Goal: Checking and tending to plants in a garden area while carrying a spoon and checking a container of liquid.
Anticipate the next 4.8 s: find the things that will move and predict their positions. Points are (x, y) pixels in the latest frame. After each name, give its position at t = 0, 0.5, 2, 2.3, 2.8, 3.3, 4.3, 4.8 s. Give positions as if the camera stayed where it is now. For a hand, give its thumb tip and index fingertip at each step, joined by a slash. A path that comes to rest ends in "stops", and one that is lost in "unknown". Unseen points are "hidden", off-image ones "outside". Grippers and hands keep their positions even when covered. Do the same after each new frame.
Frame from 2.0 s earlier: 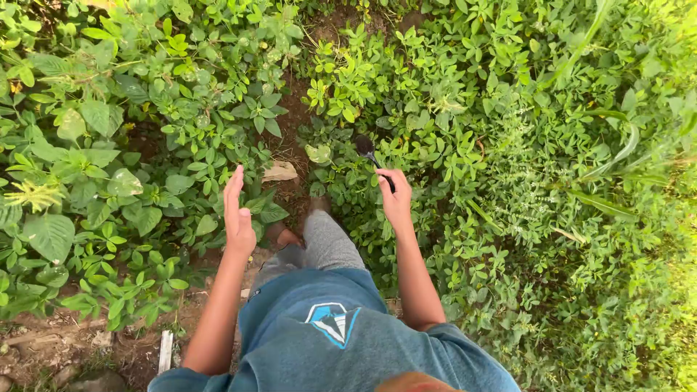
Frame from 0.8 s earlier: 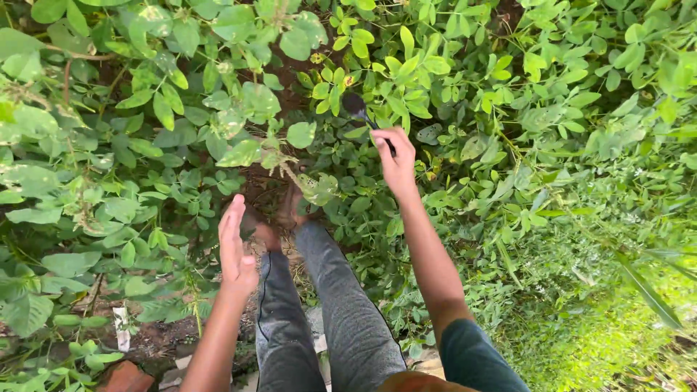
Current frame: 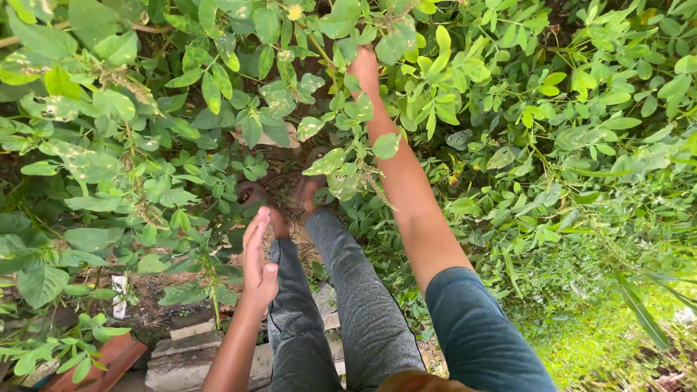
black plastic spoon: (364, 55) (345, 46) (462, 281) (446, 363) outside outside outside outside
left hand: (273, 262)/(264, 217) (282, 268)/(280, 222) outside outside outside outside outside outside
right hand: (345, 54)/(344, 40) (350, 72)/(345, 62) (461, 296)/(487, 273) (461, 375)/(475, 355) outside outside outside outside

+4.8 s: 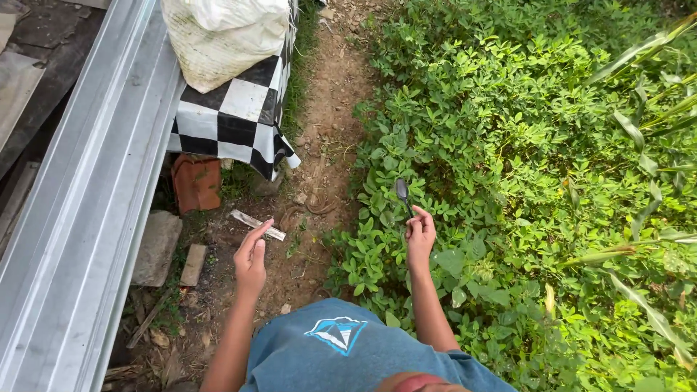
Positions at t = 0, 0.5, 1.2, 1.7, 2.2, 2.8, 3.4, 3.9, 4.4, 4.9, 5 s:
black plastic spoon: (408, 205) (392, 172) (370, 111) (389, 98) (423, 42) (426, 34) outside outside outside outside outside
left hand: (262, 240)/(269, 224) (260, 199)/(266, 189) (244, 107)/(249, 99) (273, 83)/(280, 78) (323, 22)/(316, 6) (338, 5)/outside outside outside outside outside outside
right hand: (414, 217)/(414, 206) (398, 183)/(396, 174) (375, 122)/(373, 114) (392, 108)/(393, 101) (426, 52)/(427, 45) (430, 42)/(429, 37) outside outside outside outside outside

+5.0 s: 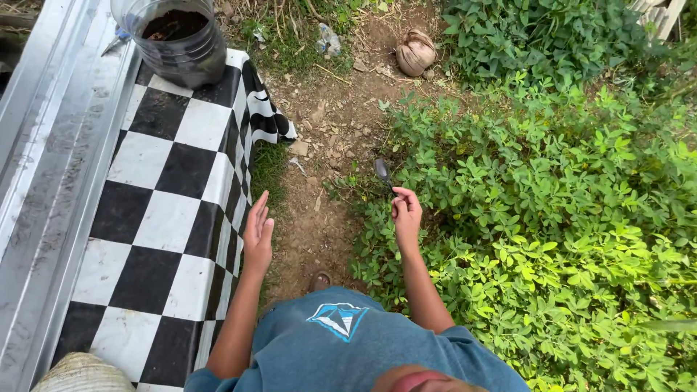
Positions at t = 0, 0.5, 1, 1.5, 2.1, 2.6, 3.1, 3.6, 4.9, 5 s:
black plastic spoon: (389, 185) (357, 153) (318, 77) (287, 34) outside outside (169, 29) (193, 32) outside outside
left hand: (271, 218)/(265, 195) (243, 190)/(236, 171) (194, 106)/(188, 90) (157, 63)/(151, 50) (137, 32)/(120, 22) (130, 42)/(108, 44) (164, 88)/(141, 93) (134, 52)/(114, 52) outside outside
right hand: (398, 197)/(395, 189) (366, 163)/(363, 154) (327, 86)/(323, 79) (297, 38)/(291, 37) outside outside (182, 33)/(180, 43) (196, 28)/(193, 38) outside outside

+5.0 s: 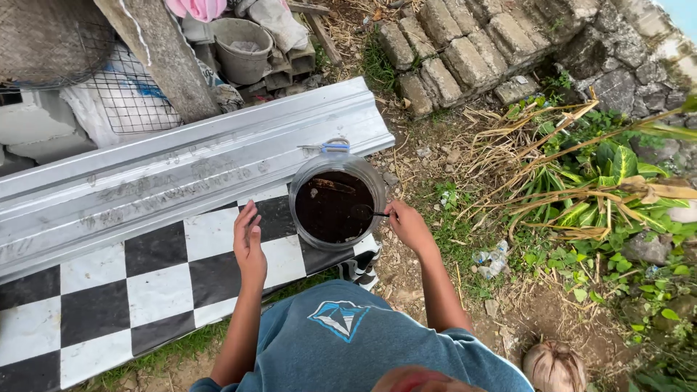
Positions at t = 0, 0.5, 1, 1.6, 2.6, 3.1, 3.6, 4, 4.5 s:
black plastic spoon: (379, 213) (386, 213) (357, 190) (269, 210) outside outside outside outside outside
left hand: (255, 224)/(256, 210) (265, 223)/(267, 208) (238, 254)/(231, 238) (167, 331)/(155, 315) outside outside outside outside outside
right hand: (391, 215)/(388, 211) (398, 214)/(394, 210) (369, 191)/(366, 185) (284, 206)/(279, 203) outside outside outside outside outside

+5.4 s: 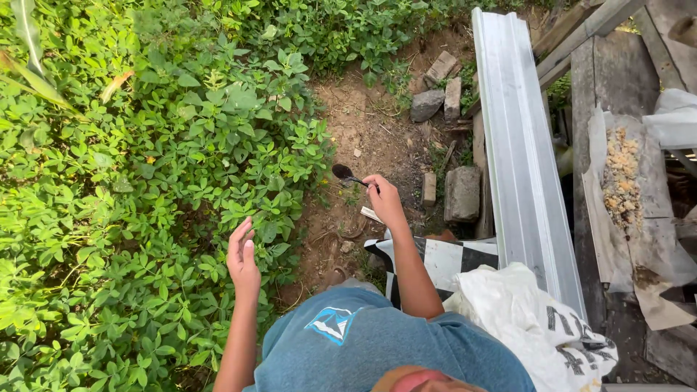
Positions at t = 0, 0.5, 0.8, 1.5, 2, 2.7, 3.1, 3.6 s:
black plastic spoon: (358, 181) (382, 129) (398, 104) (413, 75) (424, 71) (478, 52) (487, 44) (484, 14)
left hand: (248, 239)/(248, 223) (286, 171)/(286, 157) (298, 114)/(301, 102) (307, 35)/(314, 25) (326, 29)/(332, 19) (397, 3)/outside outside outside
right hand: (370, 184)/(365, 180) (393, 132)/(389, 128) (408, 109)/(405, 106) (421, 80)/(419, 78) (431, 77)/(430, 74) (483, 59)/(483, 56) (492, 50)/(491, 48) (490, 18)/(490, 16)

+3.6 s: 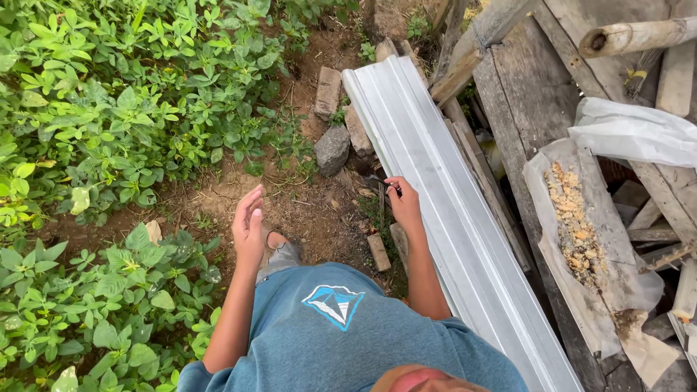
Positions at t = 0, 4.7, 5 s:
black plastic spoon: (379, 180) outside outside
left hand: (257, 209)/(260, 192) outside outside
right hand: (390, 186)/(388, 180) outside outside

